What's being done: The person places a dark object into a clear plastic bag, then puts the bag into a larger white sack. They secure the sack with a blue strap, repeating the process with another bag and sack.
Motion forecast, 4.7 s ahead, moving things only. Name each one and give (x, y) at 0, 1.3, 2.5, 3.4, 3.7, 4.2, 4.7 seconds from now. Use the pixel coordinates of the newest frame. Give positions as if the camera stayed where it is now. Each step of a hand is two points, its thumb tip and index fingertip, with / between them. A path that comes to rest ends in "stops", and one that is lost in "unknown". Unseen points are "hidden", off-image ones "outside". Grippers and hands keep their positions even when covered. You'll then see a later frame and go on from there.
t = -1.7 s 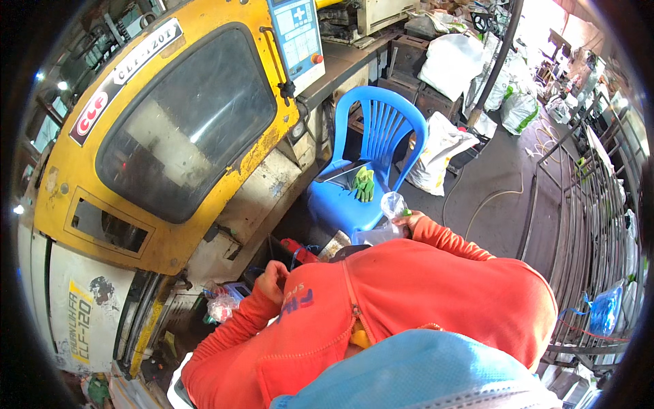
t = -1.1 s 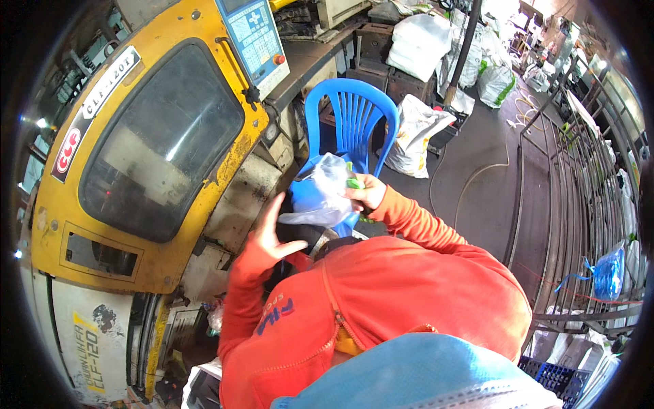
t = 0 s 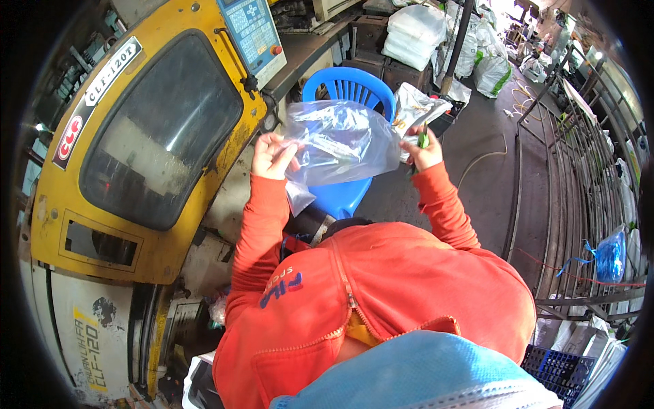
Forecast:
clear plastic bag: (339, 145) (336, 180) (361, 197) (326, 209) (316, 177) (314, 189) (359, 184)
green-handled knife: (420, 145) (391, 141) (396, 187) (354, 186) (333, 154) (379, 204) (374, 196)
left hand: (294, 149)/(286, 140) (294, 170)/(297, 162) (338, 184)/(345, 177) (339, 209)/(338, 210) (300, 198)/(301, 190) (327, 191)/(329, 192) (345, 192)/(348, 190)
right hand: (400, 144)/(408, 133) (374, 133)/(375, 131) (379, 193)/(382, 186) (346, 197)/(354, 195) (321, 150)/(321, 154) (363, 179)/(363, 184) (358, 191)/(360, 195)

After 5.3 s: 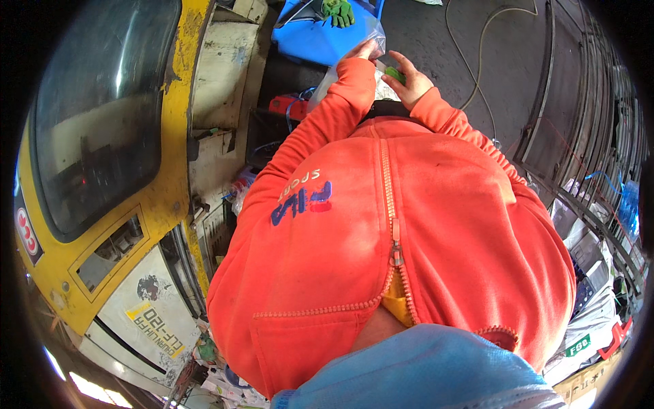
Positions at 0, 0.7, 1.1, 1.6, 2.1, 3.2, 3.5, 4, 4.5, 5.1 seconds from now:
clear plastic bag: (370, 43) (372, 40) (369, 86) (365, 71) (368, 82) (285, 45) (275, 56) (306, 76) (328, 29) (298, 1)
green-handled knife: (394, 75) (405, 71) (428, 64) (429, 119) hidden (439, 40) (404, 29) outside outside (359, 10)
left hand: (371, 44)/(373, 44) (382, 50)/(380, 47) (339, 60)/(340, 57) (366, 144)/(357, 135) (360, 154)/(349, 148) (261, 60)/(263, 60) (215, 76)/(230, 78) (254, 57)/(273, 55) (327, 66)/(333, 64) (323, 35)/(360, 15)
right hand: (386, 78)/(393, 56) (396, 72)/(400, 51) (418, 65)/(420, 52) (412, 107)/(414, 106) (378, 81)/(378, 80) (415, 32)/(417, 33) (413, 7)/outside (335, 6)/outside outside outside

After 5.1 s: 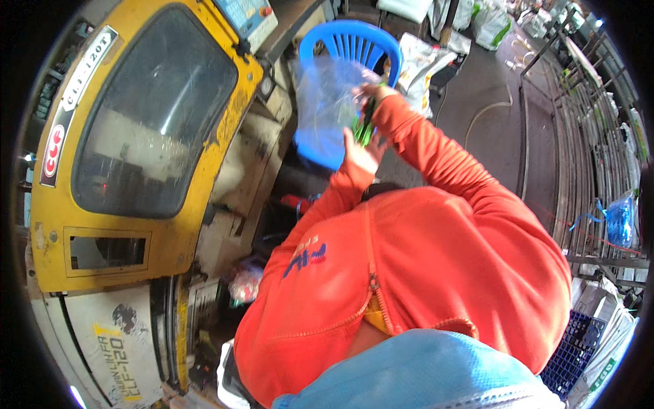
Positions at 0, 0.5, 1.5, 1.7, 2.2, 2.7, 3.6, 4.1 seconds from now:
clear plastic bag: (329, 100) (339, 135) (357, 176) (363, 167) (340, 150) (319, 122) (355, 134) (357, 134)
green-handled knife: (367, 115) (392, 153) (406, 189) (399, 176) (421, 177) (431, 172) (393, 168) (394, 164)
left hand: (341, 130)/(368, 118) (340, 136)/(355, 133) (371, 180)/(371, 180) (358, 171)/(361, 172) (325, 127)/(328, 127) (339, 134)/(340, 136) (377, 151)/(377, 152) (378, 153)/(379, 154)
right hand: (361, 86)/(357, 91) (382, 126)/(382, 131) (385, 165)/(386, 170) (382, 156)/(382, 159) (405, 157)/(409, 164) (419, 159)/(420, 163) (389, 170)/(397, 163) (389, 164)/(398, 161)

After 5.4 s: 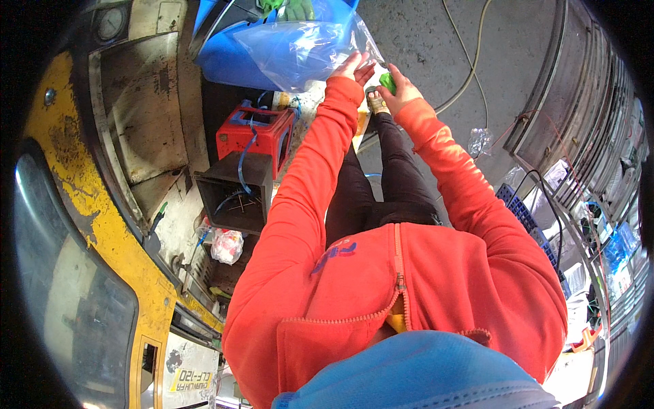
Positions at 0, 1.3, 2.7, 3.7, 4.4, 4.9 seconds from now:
left hand: (354, 56)/(356, 54) (360, 62)/(369, 64) (368, 68)/(370, 68) (369, 70)/(367, 67) (366, 74)/(362, 66) (366, 74)/(362, 67)

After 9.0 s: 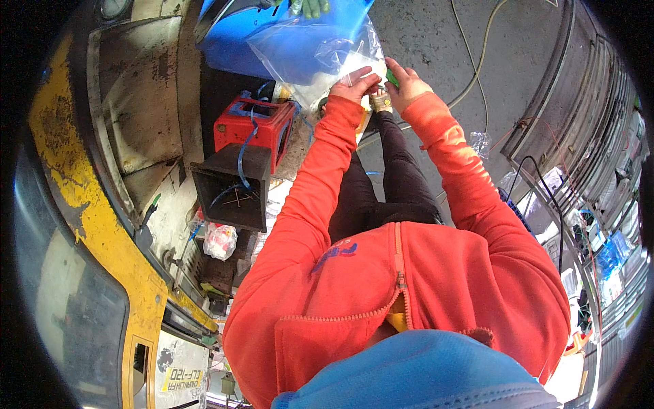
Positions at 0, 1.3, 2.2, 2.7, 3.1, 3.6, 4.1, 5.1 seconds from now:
clear plastic bag: (315, 56) (312, 56) (323, 65) (334, 89) (327, 109) (276, 199) (275, 217) (340, 245)
green-handled knife: (392, 79) (391, 68) (395, 56) (407, 47) (403, 42) outside (391, 80) (183, 185)
left hand: (373, 78)/(370, 70) (375, 90)/(373, 81) (376, 117)/(376, 108) (372, 155)/(373, 139) (351, 184)/(354, 170) (291, 278)/(293, 271) (331, 249)/(331, 240) (375, 266)/(379, 259)
right hand: (389, 85)/(390, 60) (385, 73)/(385, 53) (392, 59)/(391, 42) (400, 52)/(401, 35) (396, 45)/(396, 25) (476, 0)/outside (357, 75)/(339, 53) (183, 182)/(180, 179)

